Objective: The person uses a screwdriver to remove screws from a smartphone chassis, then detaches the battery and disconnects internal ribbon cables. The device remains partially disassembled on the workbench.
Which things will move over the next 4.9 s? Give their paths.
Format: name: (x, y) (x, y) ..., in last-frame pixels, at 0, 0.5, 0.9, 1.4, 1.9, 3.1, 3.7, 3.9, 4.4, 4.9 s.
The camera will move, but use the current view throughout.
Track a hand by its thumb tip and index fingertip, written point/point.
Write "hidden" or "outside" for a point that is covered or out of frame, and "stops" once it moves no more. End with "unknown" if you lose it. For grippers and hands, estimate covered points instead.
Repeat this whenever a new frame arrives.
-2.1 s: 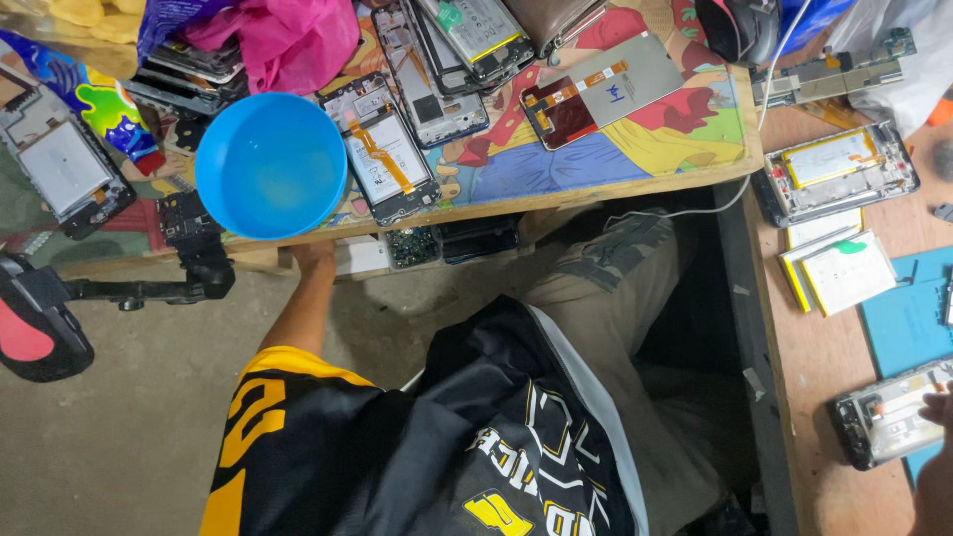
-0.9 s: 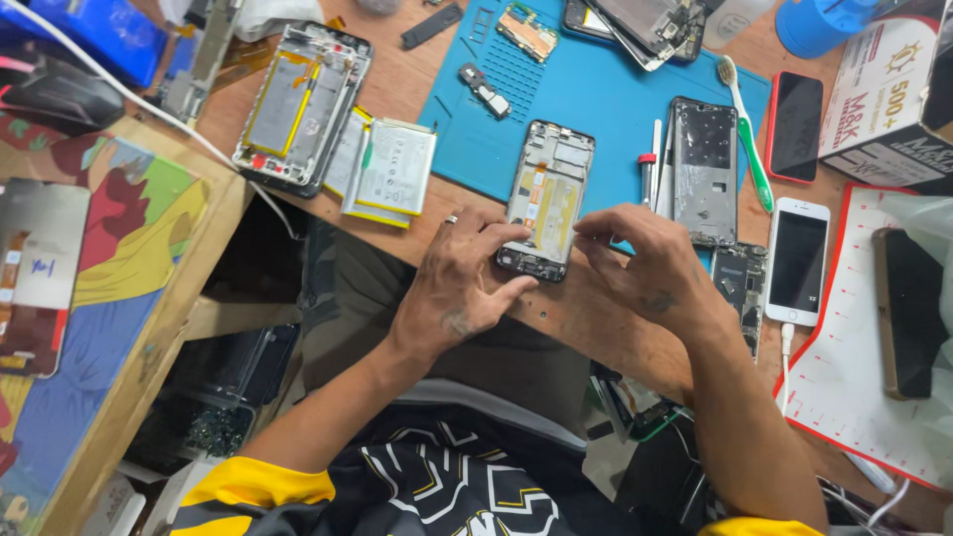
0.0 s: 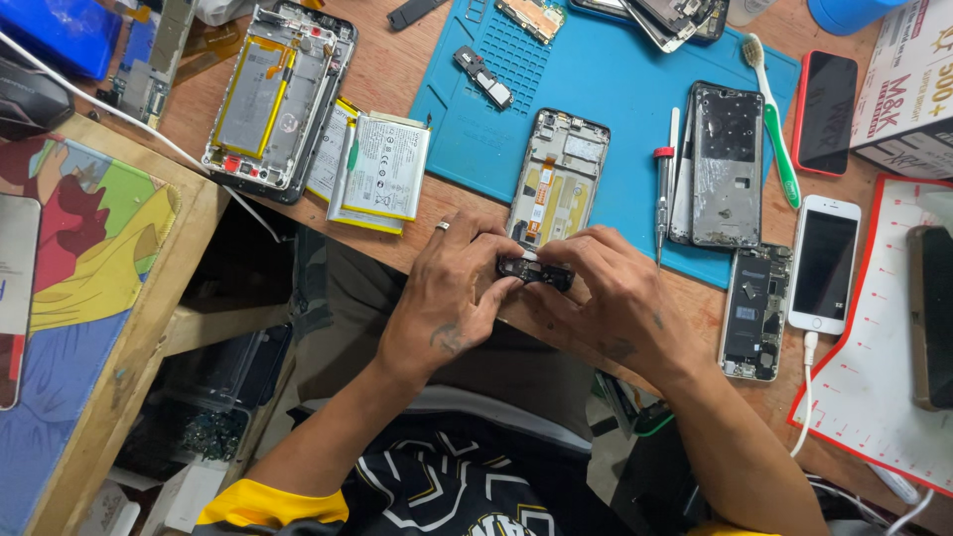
open silver smartphone chassis with orange ribbon cable: (555, 197) (556, 194) (557, 196) (551, 197) (548, 199) (545, 210) (543, 208) (544, 207) (541, 209) (534, 207)
small black circuit board: (535, 272) (534, 272) (537, 273) (555, 274) (550, 276) (546, 293) (542, 293) (542, 293) (546, 293) (553, 284)
left hand: (516, 286)/(515, 252) (515, 282)/(514, 253) (520, 283)/(516, 256) (537, 295)/(524, 264) (538, 295)/(523, 266) (535, 318)/(520, 284) (532, 316)/(517, 285) (536, 322)/(514, 284) (541, 319)/(516, 283) (535, 307)/(523, 281)
right hand: (535, 289)/(549, 253) (535, 288)/(548, 253) (555, 282)/(566, 248) (602, 268)/(611, 247) (586, 273)/(598, 242) (559, 158)/(574, 142) (560, 153)/(574, 136) (558, 152)/(572, 133) (570, 148)/(572, 125) (634, 147)/(643, 126)

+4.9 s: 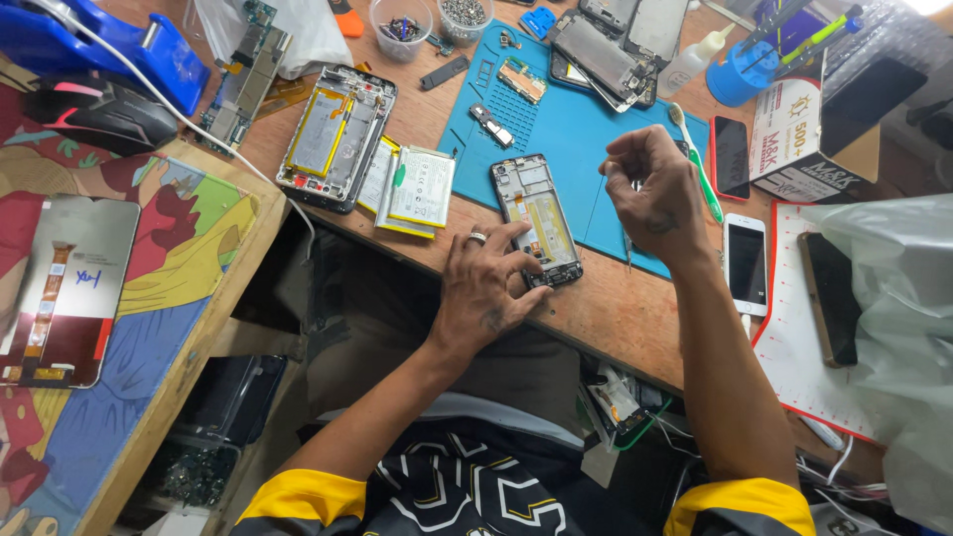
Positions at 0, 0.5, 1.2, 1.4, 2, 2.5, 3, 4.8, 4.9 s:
small black circuit board: (557, 275) (556, 276) (556, 263) (546, 253) (525, 260) (518, 257) (508, 256) (427, 347) (354, 391)
left hand: (543, 296)/(533, 274) (545, 296)/(533, 269) (542, 272)/(533, 267) (535, 262)/(528, 257) (543, 258)/(537, 250) (534, 253)/(525, 247) (526, 251)/(522, 244) (454, 346)/(439, 339) (375, 384)/(366, 385)
right hand: (610, 168)/(616, 154) (641, 190)/(656, 174) (583, 234)/(580, 224) (571, 247)/(573, 241) (553, 263)/(549, 254) (553, 256)/(553, 248) (563, 256)/(565, 249) (683, 233)/(685, 236) (638, 267)/(642, 269)

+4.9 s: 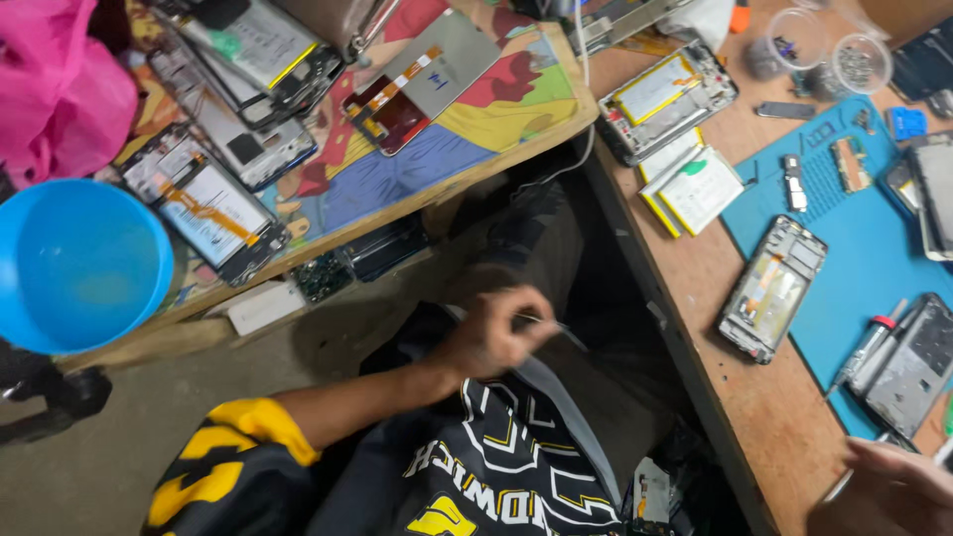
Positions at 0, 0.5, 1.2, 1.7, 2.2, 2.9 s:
open silver smartphone chassis with orange ribbon cable: (773, 287) (773, 287) (773, 287) (773, 287) (786, 326) (855, 292)
left hand: (552, 328)/(541, 322) (268, 252)/(262, 248) (488, 290)/(489, 284) (801, 351)/(816, 328) (808, 344)/(802, 288) (866, 325)/(866, 282)
right hand: (879, 446)/(874, 450) (762, 420)/(760, 430) (847, 415)/(871, 422) (835, 408)/(850, 402) (848, 401)/(860, 392) (823, 366)/(919, 341)

